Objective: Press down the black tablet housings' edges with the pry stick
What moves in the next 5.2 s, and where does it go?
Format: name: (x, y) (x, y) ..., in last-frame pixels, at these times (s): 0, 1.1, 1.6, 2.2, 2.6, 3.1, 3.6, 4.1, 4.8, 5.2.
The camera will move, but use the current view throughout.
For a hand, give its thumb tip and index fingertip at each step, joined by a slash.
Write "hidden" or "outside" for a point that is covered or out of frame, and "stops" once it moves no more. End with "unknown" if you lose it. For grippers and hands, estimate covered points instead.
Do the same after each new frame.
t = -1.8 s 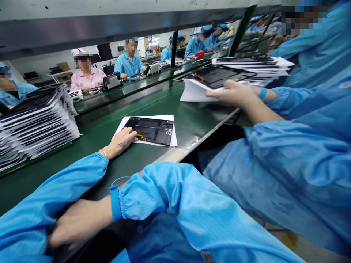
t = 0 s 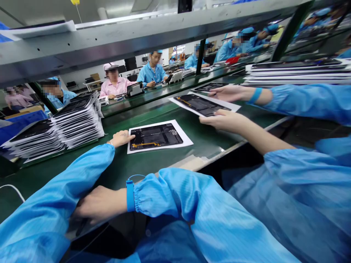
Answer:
black pry stick: (81, 227) (69, 228) (131, 201) (133, 219) (137, 224) (129, 236) (96, 223) (84, 235) (93, 207) (90, 250)
black tablet housing on white sheet: (156, 137) (105, 166) (72, 193) (77, 193) (82, 191) (62, 200) (60, 200) (65, 195) (64, 193) (70, 193)
left hand: (132, 137)/(129, 135) (98, 148)/(96, 151) (97, 155)/(100, 155) (98, 157)/(98, 158) (98, 156)/(100, 156) (74, 185)/(77, 187) (68, 236)/(77, 222) (69, 231)/(76, 224) (74, 215)/(73, 222) (71, 226)/(76, 222)
right hand: (81, 217)/(73, 213) (57, 232)/(55, 241) (121, 203)/(112, 212) (125, 208)/(119, 206) (130, 210)/(122, 204) (124, 226)/(112, 211) (82, 230)/(80, 226) (78, 226)/(70, 225) (87, 210)/(80, 204) (77, 248)/(75, 236)

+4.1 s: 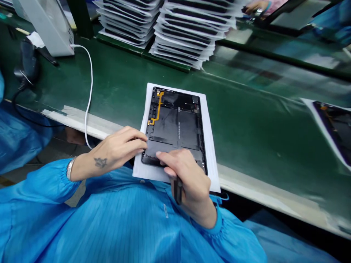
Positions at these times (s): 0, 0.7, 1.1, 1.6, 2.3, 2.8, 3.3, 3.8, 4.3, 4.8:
black pry stick: (179, 188) (219, 183) (169, 196) (167, 200) (154, 179) (152, 172) (157, 183) (151, 185) stops
black tablet housing on white sheet: (175, 129) (180, 129) (179, 130) (180, 129) (185, 131) (182, 130) stops
left hand: (139, 150)/(146, 150) (148, 141)/(145, 146) (144, 149)/(148, 149) (149, 149)/(143, 152) (149, 154)/(154, 153) (147, 150)/(149, 149) (144, 150)/(146, 152) (140, 152)/(145, 154) (128, 156)/(143, 152) (131, 157)/(146, 151)
right hand: (166, 168)/(155, 156) (205, 176)/(178, 149) (153, 179)/(150, 165) (148, 180)/(150, 165) (163, 159)/(153, 157) (160, 155)/(150, 155) (161, 161)/(148, 152) (151, 163)/(146, 155) stops

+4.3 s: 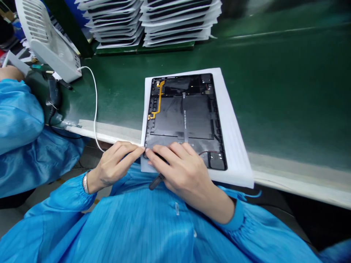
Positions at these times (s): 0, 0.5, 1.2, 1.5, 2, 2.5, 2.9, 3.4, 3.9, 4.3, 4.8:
black pry stick: (157, 181) (158, 180) (159, 177) (159, 178) (165, 156) (168, 147) hidden hidden hidden hidden hidden
black tablet housing on white sheet: (184, 119) (183, 119) (184, 116) (185, 115) (179, 114) (168, 113) (165, 112) (163, 110) (166, 108) (170, 116) (177, 115)
left hand: (134, 156)/(145, 150) (135, 156)/(147, 148) (142, 150)/(147, 141) (136, 149)/(146, 143) (145, 157)/(149, 128) (149, 150)/(153, 127) (149, 150)/(152, 127) (149, 149)/(153, 127) (146, 147)/(152, 126) (148, 153)/(150, 125) (148, 152)/(150, 127)
right hand: (152, 159)/(149, 152) (154, 158)/(149, 152) (157, 154)/(156, 154) (160, 152)/(157, 155) (162, 159)/(156, 128) (162, 149)/(148, 140) (161, 148)/(150, 141) (152, 150)/(150, 144) (148, 151)/(152, 150) (171, 146)/(154, 137) (156, 145)/(149, 142)

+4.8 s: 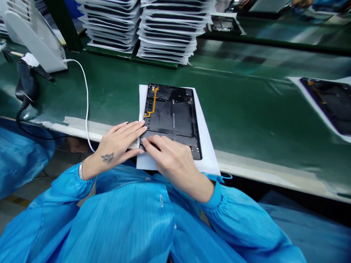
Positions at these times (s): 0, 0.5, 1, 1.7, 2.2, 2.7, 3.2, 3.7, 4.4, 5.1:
black pry stick: hidden (184, 176) (183, 187) (171, 146) (174, 149) (190, 156) (194, 160) (179, 177) (172, 178) (177, 146)
black tablet housing on white sheet: (171, 119) (169, 119) (170, 120) (169, 117) (169, 116) (169, 119) (169, 119) (171, 128) (168, 118) outside
left hand: (144, 151)/(146, 129) (141, 151)/(145, 141) (139, 149)/(146, 144) (145, 152)/(155, 145) (140, 155)/(148, 148) (151, 152)/(157, 146) (149, 155)/(151, 149) (154, 161)/(154, 162) (141, 115)/(145, 131) outside
right hand: (154, 145)/(145, 142) (164, 170)/(155, 154) (168, 162)/(158, 154) (156, 141)/(149, 145) (158, 145)/(151, 148) (172, 149)/(164, 150) (174, 152)/(167, 151) (172, 165)/(170, 159) (189, 153)/(165, 146) (175, 131)/(175, 140)

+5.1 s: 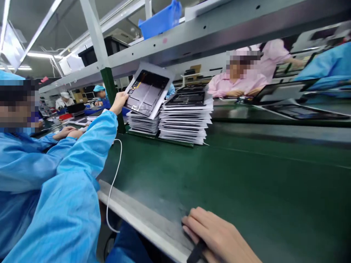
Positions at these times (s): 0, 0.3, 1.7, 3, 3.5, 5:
black pry stick: (197, 251) (197, 248) outside outside hidden outside
black tablet housing on white sheet: (147, 92) (149, 102) (149, 109) stops
black tablet housing on white sheet: outside outside outside (224, 214) (216, 220) (217, 215)
left hand: (131, 93)/(131, 94) (142, 93)/(139, 93) (240, 171)/(246, 168) (185, 211)/(195, 222) (165, 215)/(179, 223) (177, 235)/(179, 236)
right hand: (192, 223)/(194, 238) (197, 227)/(196, 240) (190, 246)/(185, 245) outside outside (205, 261)/outside

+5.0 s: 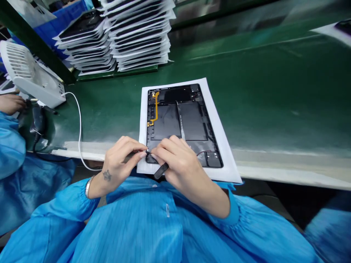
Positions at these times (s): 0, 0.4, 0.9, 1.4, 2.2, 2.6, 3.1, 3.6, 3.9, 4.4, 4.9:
black pry stick: (162, 171) (161, 169) (166, 185) (164, 185) (161, 185) (162, 185) (177, 163) (169, 157) (170, 155) hidden hidden
black tablet housing on white sheet: (180, 123) (182, 123) (183, 121) (183, 121) (182, 123) (183, 123) (176, 124) (168, 122) stops
left hand: (144, 152)/(146, 151) (148, 152)/(151, 153) (146, 154)/(147, 156) (140, 156)/(146, 151) (135, 157)/(145, 150) (137, 160)/(146, 156) (139, 158)/(145, 140) (149, 163)/(153, 142) stops
right hand: (168, 156)/(158, 164) (169, 154)/(158, 163) (161, 162)/(154, 159) (160, 162)/(153, 158) (158, 163)/(151, 159) (159, 164)/(151, 159) (162, 174)/(158, 135) (167, 159)/(147, 154) (165, 157)/(152, 153) (156, 159)/(156, 158) (154, 161)/(155, 161)

